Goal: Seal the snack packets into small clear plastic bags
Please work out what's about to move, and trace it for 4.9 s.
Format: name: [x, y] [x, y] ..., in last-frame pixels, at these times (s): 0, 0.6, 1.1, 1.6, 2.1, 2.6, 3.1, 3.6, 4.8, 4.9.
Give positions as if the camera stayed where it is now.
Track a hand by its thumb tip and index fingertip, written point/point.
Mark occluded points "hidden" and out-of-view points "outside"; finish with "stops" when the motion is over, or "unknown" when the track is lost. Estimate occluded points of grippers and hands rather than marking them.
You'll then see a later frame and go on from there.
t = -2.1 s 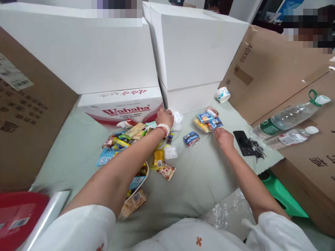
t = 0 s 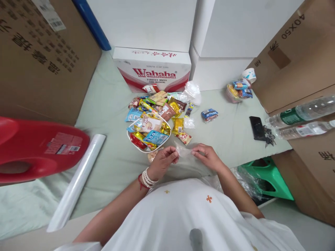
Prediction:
clear plastic bag: [184, 154] [183, 153] [182, 156] [184, 158] [188, 162] [196, 163] [191, 156] [193, 166] [197, 158] [197, 158]
left hand: [179, 152]/[177, 155] [188, 161]/[186, 162] [162, 161]/[154, 155] [193, 161]/[189, 165] [184, 163]/[181, 167] [184, 159]/[181, 163] [180, 153]/[177, 157] [184, 167]/[190, 168] [187, 167]/[190, 159] [187, 166]/[190, 158]
right hand: [193, 153]/[192, 155] [192, 153]/[192, 155] [205, 163]/[206, 163] [196, 175]/[197, 175] [202, 160]/[202, 164] [196, 159]/[195, 161] [201, 155]/[200, 156] [198, 157]/[197, 160] [206, 158]/[206, 156] [206, 156]/[205, 156]

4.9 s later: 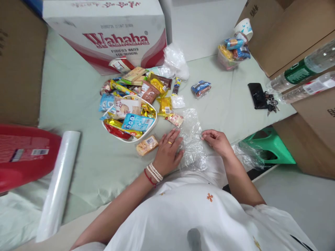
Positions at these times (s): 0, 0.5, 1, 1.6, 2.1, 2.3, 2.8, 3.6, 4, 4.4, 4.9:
clear plastic bag: [192, 139] [191, 139] [194, 138] [191, 142] [188, 138] [191, 140] [186, 145] [193, 149] [195, 143] [199, 139] [193, 140]
left hand: [182, 150]/[185, 140] [177, 145]/[183, 137] [195, 139]/[192, 143] [193, 136]/[188, 139] [163, 139]/[158, 142] [159, 141]/[152, 145] [170, 134]/[166, 138] [182, 153]/[164, 139] [174, 160]/[166, 142] [182, 155]/[184, 142] [182, 160]/[174, 140]
right hand: [202, 135]/[202, 136] [202, 139]/[201, 135] [194, 141]/[196, 137] [192, 139]/[194, 133] [215, 132]/[215, 126] [224, 130]/[225, 126] [198, 136]/[196, 136] [213, 149]/[219, 139] [221, 123]/[221, 125] [214, 119]/[212, 121] [184, 100]/[184, 103]

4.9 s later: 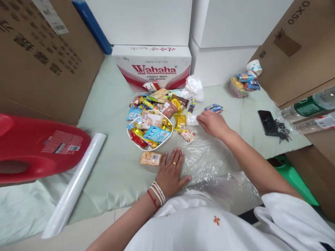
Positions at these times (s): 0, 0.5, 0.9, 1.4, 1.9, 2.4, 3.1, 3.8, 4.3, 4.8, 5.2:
clear plastic bag: [203, 157] [203, 155] [205, 157] [206, 155] [200, 147] [202, 151] [206, 155] [200, 152] [192, 151] [222, 122] [223, 124]
brown snack packet: [169, 109] [180, 104] [196, 155] [202, 154] [202, 154] [202, 154] [200, 153] [199, 152] [193, 152] [222, 122] [223, 124]
white square bowl: [150, 130] [150, 130] [150, 130] [150, 130] [150, 130] [150, 130] [150, 130] [150, 130] [150, 130] [150, 128] [165, 122]
light blue snack packet: [156, 135] [156, 135] [156, 135] [156, 135] [156, 135] [156, 135] [156, 135] [156, 135] [156, 135] [157, 135] [166, 112]
bunch of assorted snack packets: [149, 128] [149, 128] [149, 128] [149, 128] [149, 128] [149, 128] [149, 128] [149, 128] [149, 128] [149, 126] [158, 111]
left hand: [190, 176]/[184, 154] [189, 175]/[182, 152] [186, 171]/[181, 149] [182, 185]/[185, 180] [177, 147]/[176, 152] [179, 148]/[174, 137] [193, 153]/[196, 153] [197, 163]/[202, 156] [170, 170]/[176, 168] [159, 150]/[159, 147] [157, 125]/[156, 126]
right hand: [199, 119]/[198, 121] [186, 108]/[183, 102] [202, 161]/[197, 153] [222, 174]/[216, 173] [218, 149]/[217, 151] [201, 138]/[199, 137] [204, 166]/[192, 160] [207, 150]/[206, 151] [193, 158]/[188, 149] [229, 117]/[227, 117] [230, 121]/[228, 121]

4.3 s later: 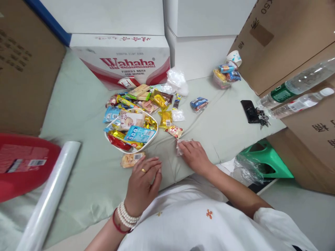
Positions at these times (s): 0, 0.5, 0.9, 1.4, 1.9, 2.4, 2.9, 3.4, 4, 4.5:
clear plastic bag: [181, 148] [208, 115] [209, 116] [209, 115] [202, 146] [196, 151] [196, 151] [194, 157] [214, 129] [209, 100]
brown snack packet: [181, 148] [208, 115] [209, 116] [209, 115] [202, 146] [196, 151] [196, 151] [194, 157] [214, 129] [209, 100]
white square bowl: [131, 131] [132, 129] [147, 121] [134, 85] [199, 148] [196, 151] [196, 151] [195, 152] [215, 122] [209, 96]
dark blue snack packet: [199, 105] [199, 105] [199, 105] [199, 105] [199, 105] [199, 105] [207, 114] [189, 141] [210, 116] [205, 91]
light blue snack packet: [139, 135] [141, 136] [145, 109] [166, 123] stops
bunch of assorted snack packets: [130, 128] [131, 126] [138, 109] [142, 109] [147, 109] stops
left hand: [158, 170]/[164, 167] [145, 151]/[145, 148] [137, 125]/[137, 126] [117, 83]/[129, 86] [193, 169]/[198, 170] [175, 170]/[180, 163] [174, 167]/[178, 161] [182, 154]/[177, 147] [176, 163]/[177, 160] [137, 193]/[137, 191]
right hand: [182, 154]/[176, 146] [215, 109]/[213, 110] [216, 113]/[214, 113] [217, 110]/[214, 112] [199, 136]/[196, 133] [207, 95]/[212, 100] [211, 116]/[203, 105] [190, 138]/[188, 137] [217, 137]/[213, 136] [185, 113]/[183, 110]

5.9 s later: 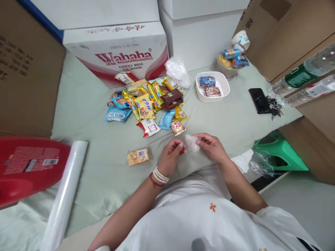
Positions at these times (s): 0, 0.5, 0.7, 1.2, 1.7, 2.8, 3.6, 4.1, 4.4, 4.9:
clear plastic bag: [192, 143] [189, 138] [191, 140] [181, 145] [182, 140] [190, 154] [182, 137] [178, 138] [180, 146] [184, 152]
left hand: [184, 143]/[183, 147] [189, 139]/[185, 142] [178, 142]/[174, 144] [179, 148]/[178, 152] [172, 145]/[167, 137] [183, 156]/[187, 161] [172, 141]/[181, 149] unknown
right hand: [196, 142]/[193, 138] [194, 141]/[192, 137] [204, 134]/[202, 132] [181, 145]/[184, 144] [193, 146]/[194, 147] [200, 130]/[199, 130] [176, 156]/[176, 155] [176, 154]/[178, 156] [198, 140]/[201, 144] [189, 143]/[190, 139]

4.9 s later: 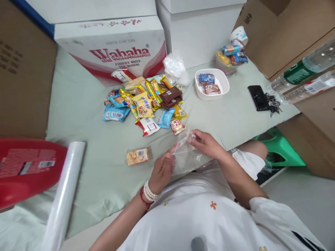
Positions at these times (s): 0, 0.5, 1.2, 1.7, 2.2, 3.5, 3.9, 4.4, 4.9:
clear plastic bag: [185, 150] [184, 146] [190, 144] [197, 145] [193, 152] [183, 138] [184, 137] [181, 145] [196, 138]
light blue snack packet: [166, 118] [166, 118] [166, 118] [166, 118] [164, 114] [188, 141] [188, 141] [185, 143] [194, 139]
left hand: [168, 152]/[178, 146] [167, 153]/[163, 141] [167, 145]/[158, 139] [180, 156]/[171, 139] [180, 157]/[170, 139] [162, 145]/[158, 144] [167, 139]/[149, 126] [158, 148]/[163, 143] [192, 147]/[196, 140]
right hand: [190, 141]/[190, 136] [197, 130]/[196, 133] [207, 119]/[207, 123] [214, 115]/[212, 117] [174, 111]/[168, 109] [200, 125]/[200, 125] [190, 123]/[186, 117] [196, 151]/[190, 153] [207, 139]/[202, 131]

